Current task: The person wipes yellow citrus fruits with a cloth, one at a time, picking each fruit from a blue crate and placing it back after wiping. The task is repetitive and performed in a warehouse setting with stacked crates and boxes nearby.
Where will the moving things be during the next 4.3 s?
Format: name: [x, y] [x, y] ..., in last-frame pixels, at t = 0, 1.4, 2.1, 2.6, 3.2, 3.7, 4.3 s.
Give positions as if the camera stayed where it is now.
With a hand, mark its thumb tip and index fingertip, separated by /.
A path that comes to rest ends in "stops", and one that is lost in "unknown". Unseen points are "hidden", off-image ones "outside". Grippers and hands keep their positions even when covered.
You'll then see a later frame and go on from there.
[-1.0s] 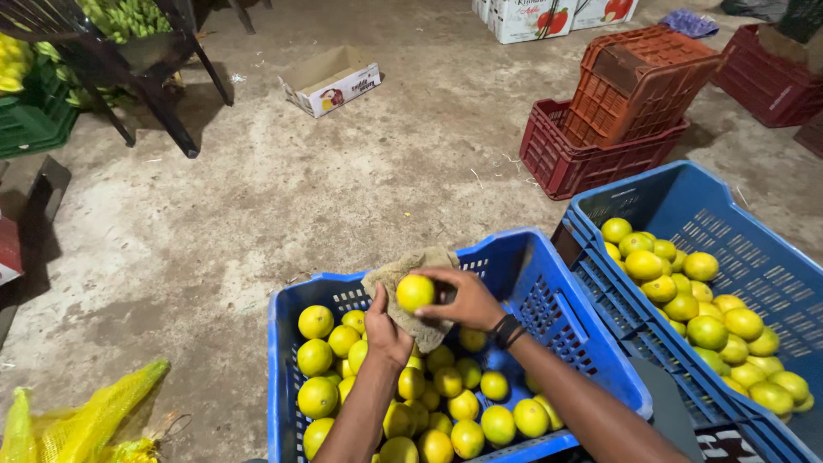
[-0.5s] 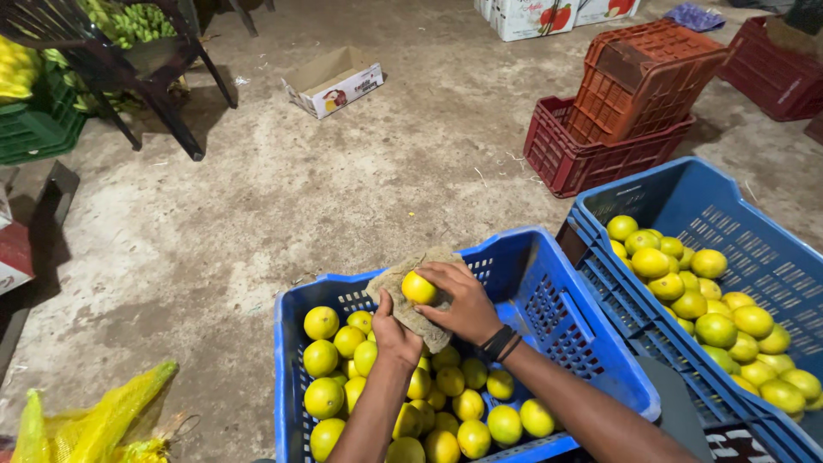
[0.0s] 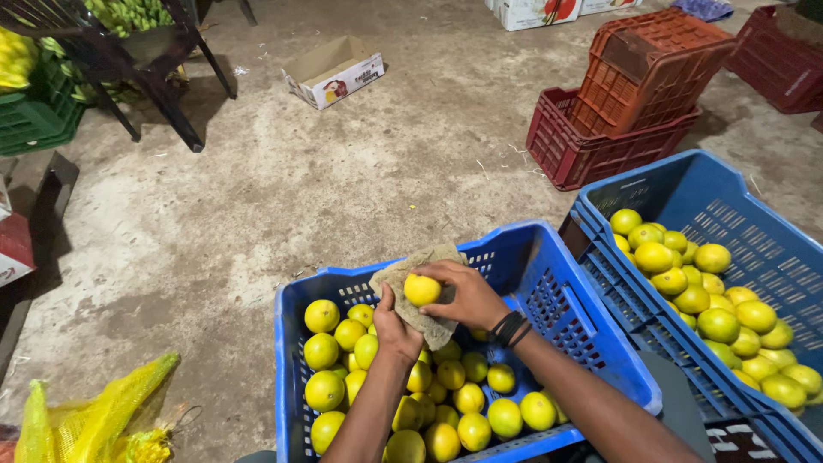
left hand: [385, 282]/[411, 269] [374, 279]/[401, 262] [381, 279]/[412, 264] [382, 282]/[412, 267] [390, 280]/[419, 267] [396, 277]/[422, 264] [399, 279]/[428, 269]
right hand: [424, 312]/[415, 269] [420, 287]/[416, 257] [427, 306]/[415, 265] [424, 317]/[421, 275] [426, 309]/[420, 265] [428, 296]/[432, 253] [436, 309]/[430, 267]

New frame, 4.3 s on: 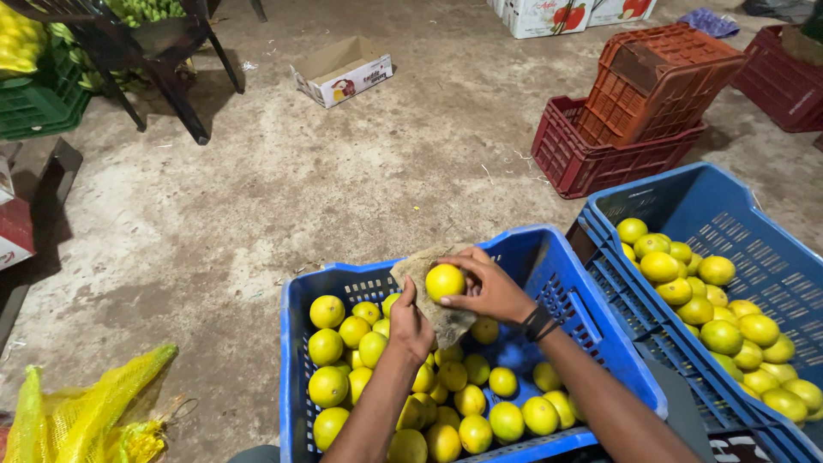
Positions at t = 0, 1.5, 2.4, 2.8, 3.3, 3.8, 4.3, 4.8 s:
yellow citrus fruit: [445, 283] [441, 300] [439, 297] [436, 307] [443, 283] [440, 298] [436, 302] [433, 292]
left hand: [408, 276]/[437, 267] [410, 280]/[440, 277] [414, 278]/[444, 276] [413, 280]/[446, 283] [411, 280]/[438, 274] [415, 282]/[443, 280] [407, 280]/[438, 277] [405, 277]/[432, 272]
right hand: [445, 306]/[440, 265] [448, 311]/[435, 283] [441, 320]/[431, 278] [453, 323]/[440, 286] [445, 307]/[442, 265] [445, 323]/[427, 277] [439, 322]/[432, 286] [429, 317]/[427, 268]

